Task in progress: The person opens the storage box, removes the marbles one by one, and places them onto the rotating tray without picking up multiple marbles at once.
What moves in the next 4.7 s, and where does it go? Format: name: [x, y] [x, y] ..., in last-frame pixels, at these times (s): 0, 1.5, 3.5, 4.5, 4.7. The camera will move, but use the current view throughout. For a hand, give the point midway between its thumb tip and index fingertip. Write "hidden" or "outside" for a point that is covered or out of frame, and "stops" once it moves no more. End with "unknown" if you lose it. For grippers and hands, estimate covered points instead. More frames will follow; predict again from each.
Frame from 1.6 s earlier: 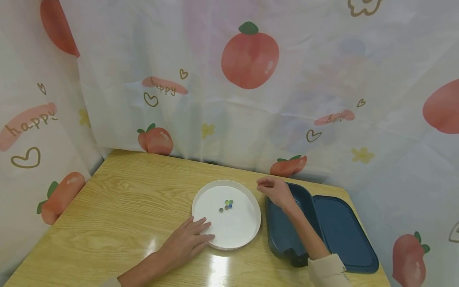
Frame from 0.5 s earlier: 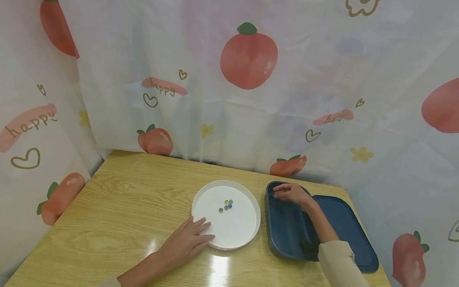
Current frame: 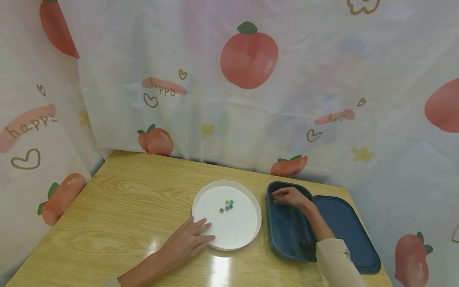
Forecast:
right hand: [281, 198] [282, 194] [245, 202] stops

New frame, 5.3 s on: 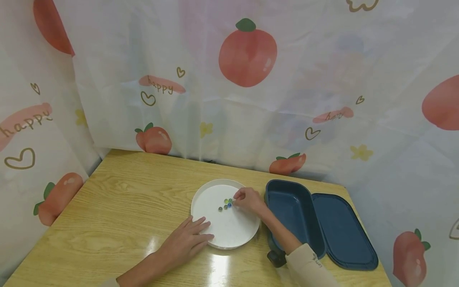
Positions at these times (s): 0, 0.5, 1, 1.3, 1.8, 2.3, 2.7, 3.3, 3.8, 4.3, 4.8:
gray-brown glass marble: hidden hidden hidden hidden hidden hidden hidden hidden hidden [270, 186] [250, 185]
right hand: [243, 201] [251, 189] [266, 185] [275, 185] [280, 188] [279, 193] [278, 195] [278, 194] [279, 193] [277, 184] [258, 183]

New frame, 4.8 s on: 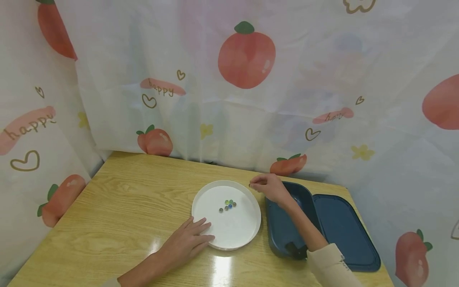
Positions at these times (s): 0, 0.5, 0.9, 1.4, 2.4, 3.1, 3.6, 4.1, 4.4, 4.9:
gray-brown glass marble: [250, 186] [234, 188] [227, 192] [224, 197] [222, 201] stops
right hand: [259, 184] [243, 187] [235, 191] [232, 196] [229, 200] [233, 194] [245, 184] [264, 182] [275, 184] [280, 191]

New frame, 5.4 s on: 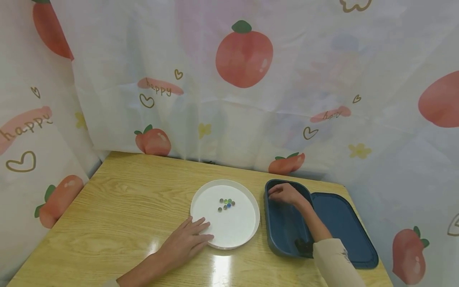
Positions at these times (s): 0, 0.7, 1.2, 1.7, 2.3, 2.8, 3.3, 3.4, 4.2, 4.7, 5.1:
red glass marble: hidden hidden hidden [269, 186] [252, 184] [236, 188] [227, 192] [226, 193] [225, 197] stops
right hand: [277, 195] [277, 198] [277, 195] [277, 184] [261, 182] [245, 186] [235, 190] [234, 191] [233, 195] stops

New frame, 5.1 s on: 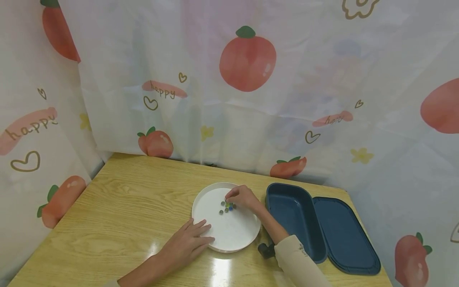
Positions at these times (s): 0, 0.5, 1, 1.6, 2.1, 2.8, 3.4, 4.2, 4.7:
right hand: [234, 199] [238, 193] [250, 182] [273, 186] [279, 196] [280, 205] [280, 206] [279, 206] [279, 197]

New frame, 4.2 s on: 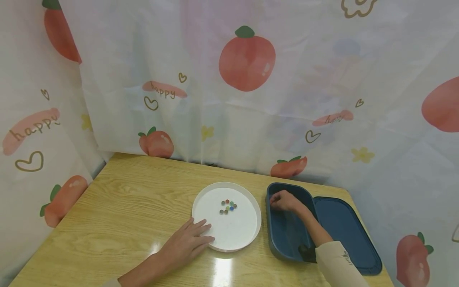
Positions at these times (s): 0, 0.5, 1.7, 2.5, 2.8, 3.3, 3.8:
greenish glass marble: hidden [273, 198] [237, 191] [231, 198] [231, 199] [230, 200] hidden
right hand: [279, 206] [280, 197] [245, 189] [240, 196] stops

